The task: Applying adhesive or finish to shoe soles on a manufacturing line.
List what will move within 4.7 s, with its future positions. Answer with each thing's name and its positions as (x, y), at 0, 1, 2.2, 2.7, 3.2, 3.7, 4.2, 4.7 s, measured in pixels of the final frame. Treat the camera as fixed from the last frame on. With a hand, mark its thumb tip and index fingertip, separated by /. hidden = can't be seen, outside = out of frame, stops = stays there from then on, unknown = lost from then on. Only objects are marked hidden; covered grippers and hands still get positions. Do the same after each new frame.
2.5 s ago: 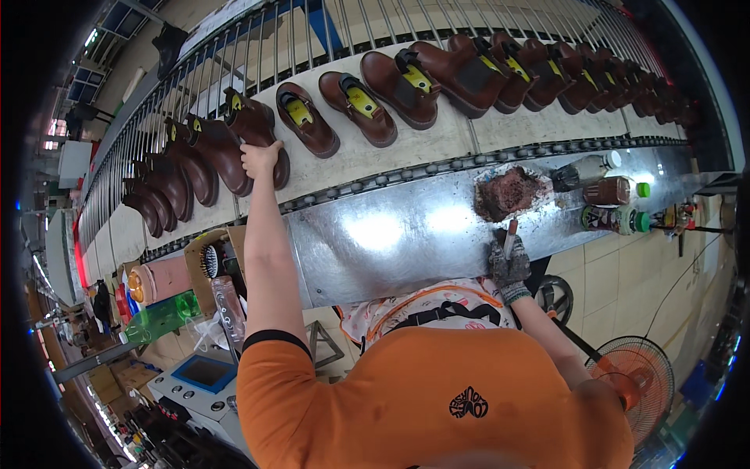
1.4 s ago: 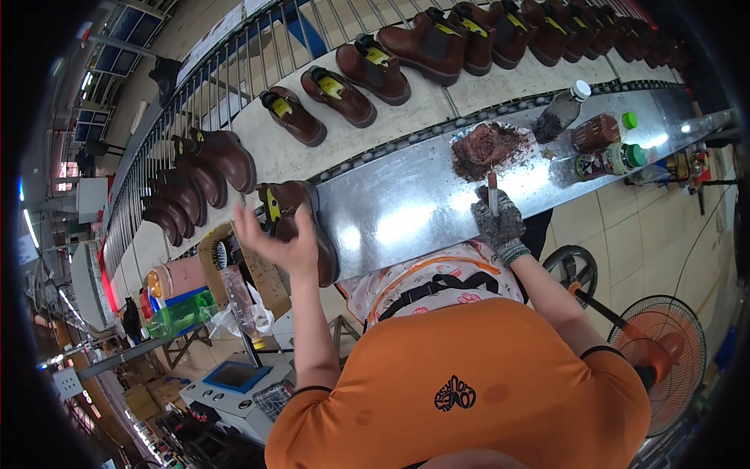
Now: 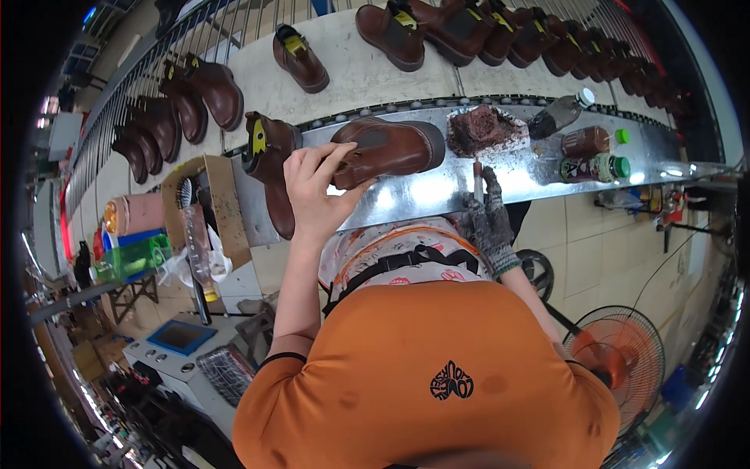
brown leather ankle boot: (384, 150) (381, 152) (379, 155) (377, 144) (371, 45) (348, 44) stops
syringe applicator with brown paste: (478, 179) (457, 183) (448, 95) (443, 93) (501, 170) (488, 170) stops
left hand: (361, 181)/(352, 147) (367, 187)/(351, 154) (363, 191)/(348, 159) (355, 169)/(343, 132) (354, 38)/(376, 26) (377, 105)/(389, 95) (379, 100)/(377, 92) (386, 114)/(383, 103)
right hand: (470, 195)/(477, 170) (461, 241)/(462, 211) (439, 137)/(437, 123) (438, 135)/(434, 118) (479, 180)/(509, 156) (467, 180)/(487, 161) stops

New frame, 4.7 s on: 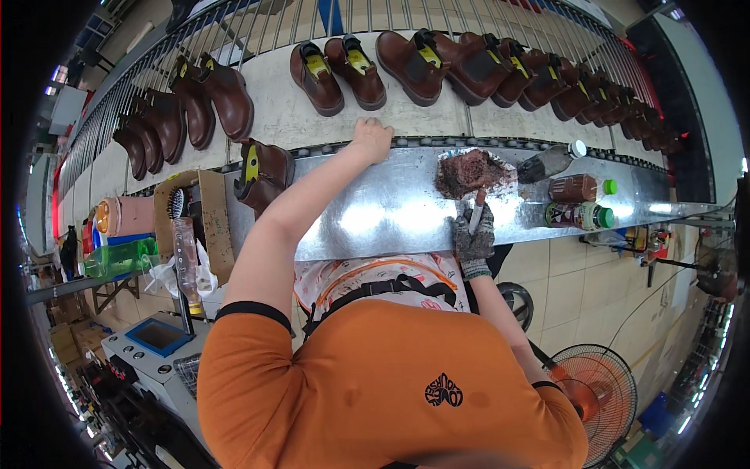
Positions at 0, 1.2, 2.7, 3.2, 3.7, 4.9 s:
brown leather ankle boot: (265, 176) (266, 201) (314, 219) (296, 206) (285, 196) (297, 185)
syringe applicator with brown paste: (477, 210) (473, 208) (379, 191) (354, 183) (336, 194) (372, 218)
left hand: (383, 146)/(381, 134) (246, 118)/(276, 140) (273, 191)/(310, 215) (237, 162)/(276, 194) (217, 162)/(250, 183) (221, 140)/(252, 151)
right hand: (455, 218)/(478, 202) (461, 232)/(485, 208) (397, 248)/(393, 218) (366, 226)/(366, 209) (350, 222)/(351, 219) (390, 227)/(388, 236)

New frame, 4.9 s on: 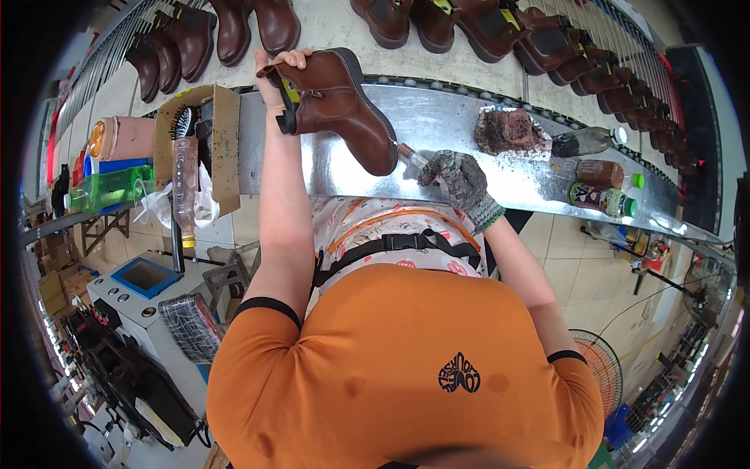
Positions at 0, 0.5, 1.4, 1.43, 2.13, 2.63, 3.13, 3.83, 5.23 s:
brown leather ankle boot: (337, 108) (359, 100) (385, 141) (387, 142) (407, 145) (409, 138) (366, 80) (354, 115) (352, 117)
syringe applicator with brown paste: (412, 157) (430, 156) (448, 142) (449, 143) (462, 190) (475, 201) (520, 175) (501, 178) (449, 151)
left hand: (254, 51)/(290, 64) (303, 39)/(312, 42) (356, 161)/(324, 141) (361, 166)/(331, 143) (407, 177)/(396, 160) (402, 153)/(401, 147) (351, 92)/(356, 92) (325, 124)/(344, 123) (322, 128)/(341, 126)
right hand: (433, 169)/(425, 180) (483, 145)/(443, 163) (474, 143)/(454, 153) (471, 145)/(453, 155) (471, 217)/(468, 207) (493, 228)/(475, 229) (523, 197)/(524, 173) (496, 198)/(515, 178) (527, 157)/(475, 165)

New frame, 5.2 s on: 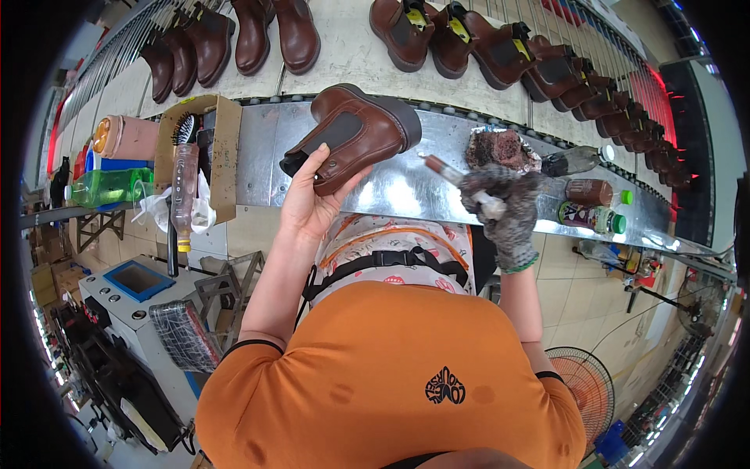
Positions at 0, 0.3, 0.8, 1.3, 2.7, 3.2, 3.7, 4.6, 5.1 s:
brown leather ankle boot: (354, 135) (350, 87) (359, 22) stops
brown leather ankle boot: (298, 33) (298, 33) (298, 33) (304, 28) (366, 146) (375, 148) (374, 158) (351, 148) (330, 127)
syringe applicator with brown paste: (445, 171) (510, 184) (493, 198) (490, 211) (483, 187) (506, 178) (457, 158) (418, 146) (386, 149)
left hand: (324, 144)/(342, 143) (334, 95)/(337, 93) (370, 11)/(336, 4) (310, 26)/(284, 35) (351, 60)/(378, 86) (303, 113)/(343, 143) (299, 150)/(343, 167) (265, 122)/(318, 145) (249, 78)/(288, 94)
right hand: (520, 178)/(470, 185) (495, 200)/(515, 183) (478, 200)/(484, 194) (473, 211)/(482, 202) (469, 208)/(495, 182) (492, 204)/(499, 191) (470, 212)/(468, 187) (432, 189)/(429, 183) (392, 180)/(405, 174)

